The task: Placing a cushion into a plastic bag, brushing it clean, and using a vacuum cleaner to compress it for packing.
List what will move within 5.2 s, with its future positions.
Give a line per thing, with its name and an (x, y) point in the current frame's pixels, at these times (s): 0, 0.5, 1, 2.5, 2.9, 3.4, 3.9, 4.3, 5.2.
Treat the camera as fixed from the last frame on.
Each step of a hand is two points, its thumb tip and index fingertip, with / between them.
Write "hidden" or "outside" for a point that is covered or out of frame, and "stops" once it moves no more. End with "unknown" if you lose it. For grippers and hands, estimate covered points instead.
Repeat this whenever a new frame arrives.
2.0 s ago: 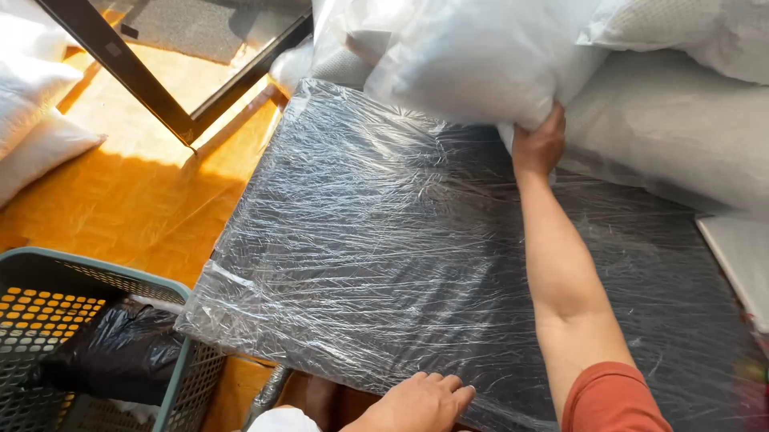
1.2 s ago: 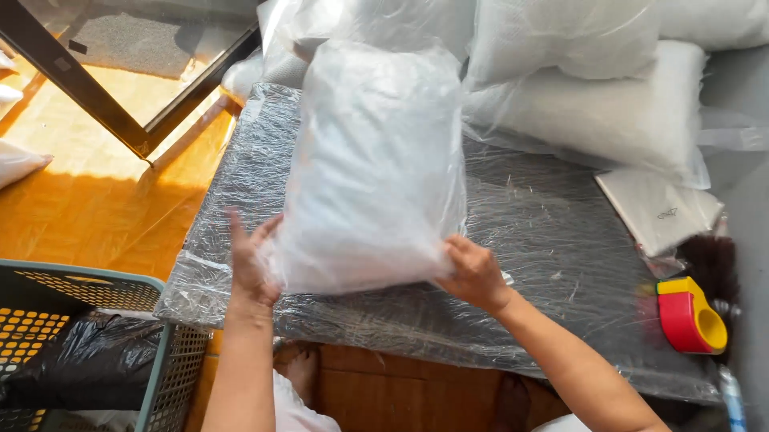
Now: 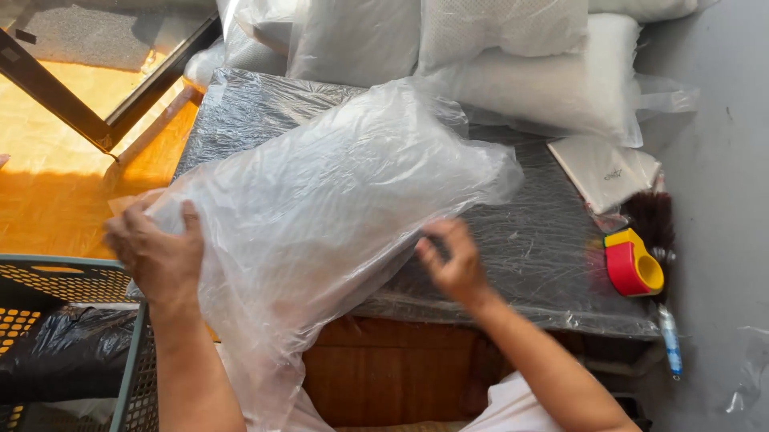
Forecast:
white cushion in clear plastic bag: (330, 202) (353, 211) (363, 227) (431, 200) (426, 189) (434, 197) (424, 178) stops
dark feather duster with blue handle: (661, 250) (661, 250) (661, 250) (661, 250) (661, 250) (661, 250) (661, 250) (667, 246) (451, 193)
left hand: (189, 205)/(153, 201) (292, 253)/(256, 199) (343, 255)/(290, 248) (341, 266)/(301, 237) (419, 367)/(423, 347) (373, 304)/(402, 277) (391, 355)/(400, 321) (384, 308)/(376, 292) (369, 288)/(387, 250)
right hand: (418, 244)/(424, 231) (472, 273)/(479, 273) (455, 249)/(470, 230) (491, 324)/(523, 298) (528, 302)/(525, 292) (498, 349)/(485, 333) (653, 291)/(653, 286) (679, 326)/(693, 326) (507, 249)/(508, 232)

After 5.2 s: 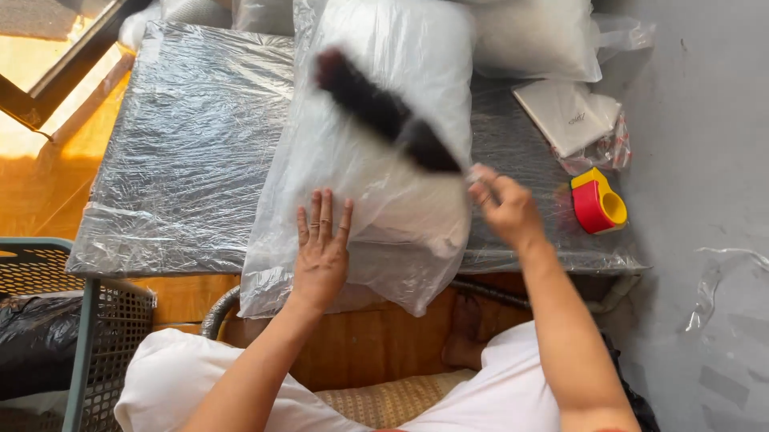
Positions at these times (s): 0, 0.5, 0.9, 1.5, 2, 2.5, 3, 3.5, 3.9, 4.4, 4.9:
dark feather duster with blue handle: (415, 138) (464, 100) (513, 86) (377, 130) (312, 5) (405, 82) (431, 193) (490, 115) (524, 114) (535, 75) (393, 167)
left hand: (336, 243)/(349, 199) (404, 282)/(390, 237) (395, 276)/(378, 235) (385, 245)/(367, 223) (369, 220)/(305, 188) (357, 224)/(299, 184) (257, 185)/(225, 167) (283, 189)/(259, 172) (387, 251)/(373, 204) (380, 242)/(366, 207) (362, 212)/(350, 198)
right hand: (473, 188)/(474, 171) (514, 164)/(510, 157) (530, 163)/(533, 162) (460, 192)/(464, 173) (410, 43)/(418, 22) (471, 144)/(484, 145) (501, 257)/(500, 253) (501, 210)/(501, 214) (519, 185)/(522, 192) (506, 166)/(499, 176) (473, 217)/(474, 197)

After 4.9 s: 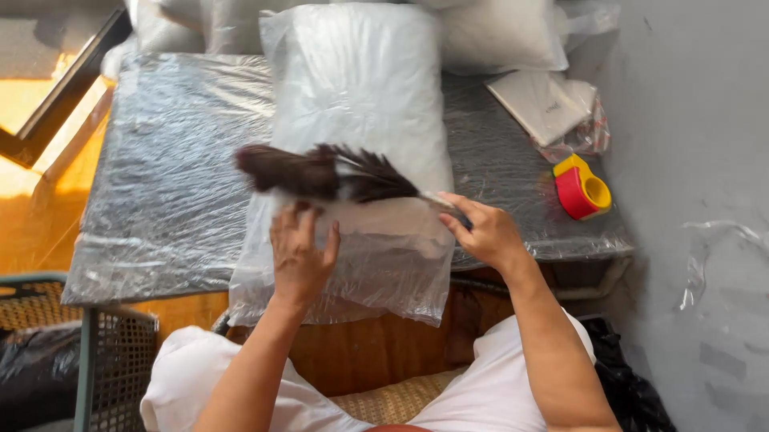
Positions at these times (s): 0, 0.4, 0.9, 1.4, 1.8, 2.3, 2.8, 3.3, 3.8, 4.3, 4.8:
white cushion in clear plastic bag: (358, 138) (358, 138) (358, 138) (358, 138) (358, 138) (358, 138) (360, 140) (395, 164) (388, 182) (388, 164) (388, 164)
dark feather duster with blue handle: (354, 178) (341, 113) (286, 129) (324, 24) (343, 183) (408, 235) (482, 98) (310, 51) (448, 70) (350, 286) (373, 286)
left hand: (336, 224)/(322, 212) (350, 236)/(303, 192) (350, 235)/(305, 193) (349, 239)/(308, 196) (289, 202)/(259, 184) (266, 200)/(240, 196) (322, 201)/(289, 204) (383, 255)/(384, 246) (384, 406)/(393, 388) (175, 227)/(193, 229) (193, 222)/(208, 222)
right hand: (444, 218)/(444, 198) (422, 176)/(418, 153) (360, 92)/(363, 74) (408, 49)/(420, 43) (442, 207)/(436, 189) (485, 272)/(483, 263) (435, 187)/(445, 196) (345, 177)/(365, 167) (484, 156)/(500, 169) (440, 302)/(416, 273) (465, 319)/(465, 307)

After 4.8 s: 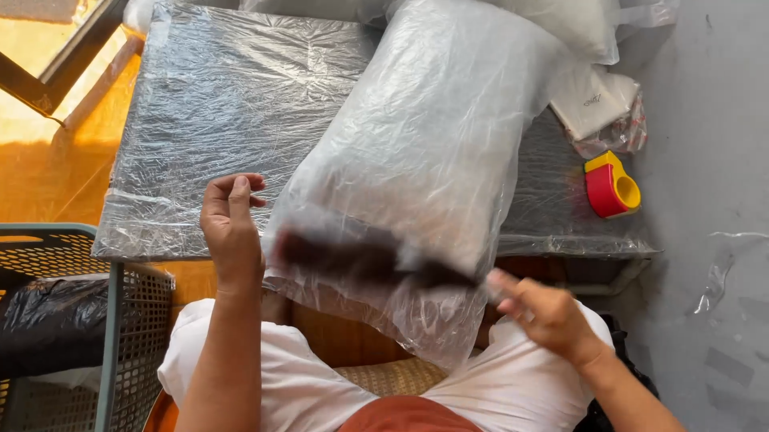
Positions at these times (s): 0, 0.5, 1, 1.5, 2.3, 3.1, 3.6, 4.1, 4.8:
dark feather duster with blue handle: (402, 264) (468, 202) (561, 136) (526, 41) (354, 174) (418, 263) (572, 113) (499, 47) (395, 256)
left hand: (238, 179)/(252, 181) (274, 176)/(279, 179) (421, 236)/(386, 183) (419, 240)/(383, 187) (251, 170)/(250, 161) (254, 163)/(263, 163) (359, 196)/(316, 167) (359, 201)/(317, 173) (261, 162)/(240, 148)
right hand: (494, 306)/(495, 294) (518, 287)/(519, 272) (561, 180)/(566, 184) (556, 118)/(569, 105) (454, 174)/(440, 152) (510, 294)/(512, 283) (575, 175)/(582, 181) (549, 116)/(552, 99) (482, 295)/(486, 277)

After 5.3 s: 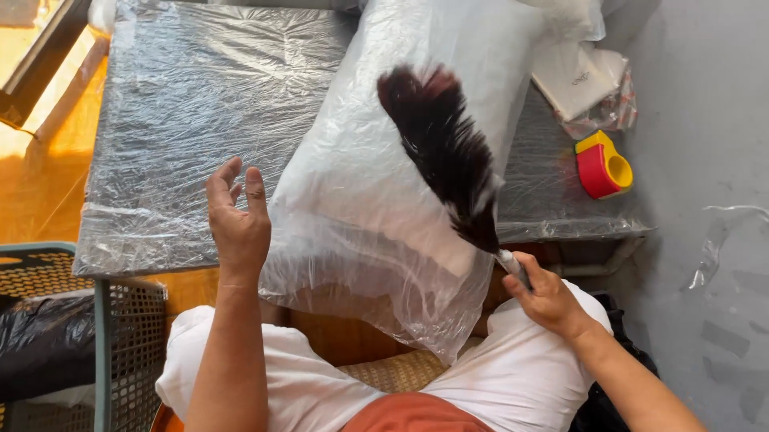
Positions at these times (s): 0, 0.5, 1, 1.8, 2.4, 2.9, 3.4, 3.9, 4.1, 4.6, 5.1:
dark feather duster with blue handle: (463, 186) (531, 79) (407, 115) (347, 136) (415, 262) (515, 110) (519, 58) (436, 129) (509, 111) (518, 81) (413, 274)
left hand: (257, 172)/(239, 160) (327, 192)/(290, 172) (327, 198)/(295, 180) (270, 177)/(243, 164) (262, 165)/(245, 157) (346, 176)/(320, 184) (349, 180)/(325, 194) (328, 182)/(299, 183) (329, 186)/(297, 184) (331, 187)/(293, 182) (283, 169)/(294, 181)
right hand: (507, 280)/(506, 265) (541, 167)/(532, 185) (509, 143)/(508, 123) (453, 169)/(456, 157) (507, 296)/(515, 285) (483, 207)/(488, 223) (472, 166)/(479, 173) (491, 202)/(505, 210) (517, 185)/(519, 201) (515, 165)/(509, 175) (503, 301)/(498, 283)

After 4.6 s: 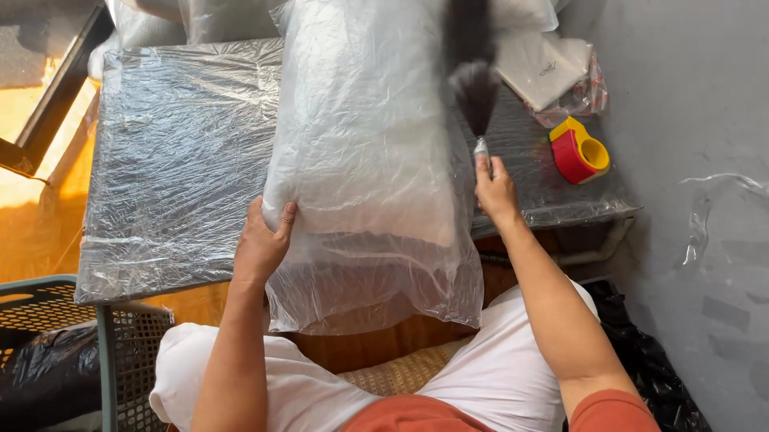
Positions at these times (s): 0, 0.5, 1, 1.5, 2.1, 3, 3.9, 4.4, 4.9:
white cushion in clear plastic bag: (364, 134) (358, 146) (360, 132) (364, 129) (381, 149) (313, 167) (288, 170) (315, 158) (316, 159)
dark feather duster with blue handle: (473, 82) (391, 277) (416, 232) (472, 86) (289, 51) (371, 79) (367, 170) (439, 102) (277, 132)
left hand: (297, 202)/(264, 201) (244, 189)/(264, 200) (267, 194)/(252, 205) (300, 196)/(282, 206) (367, 224)/(370, 221) (417, 394)/(419, 370) (252, 333)/(249, 320) (330, 290)/(259, 246) (336, 286)/(273, 256)
right hand: (482, 162)/(479, 172) (478, 295)/(474, 278) (492, 278)/(508, 276) (442, 202)/(456, 197) (325, 189)/(343, 176) (419, 177)/(431, 183) (453, 240)/(443, 209) (489, 202)/(498, 181) (367, 118)/(364, 108)

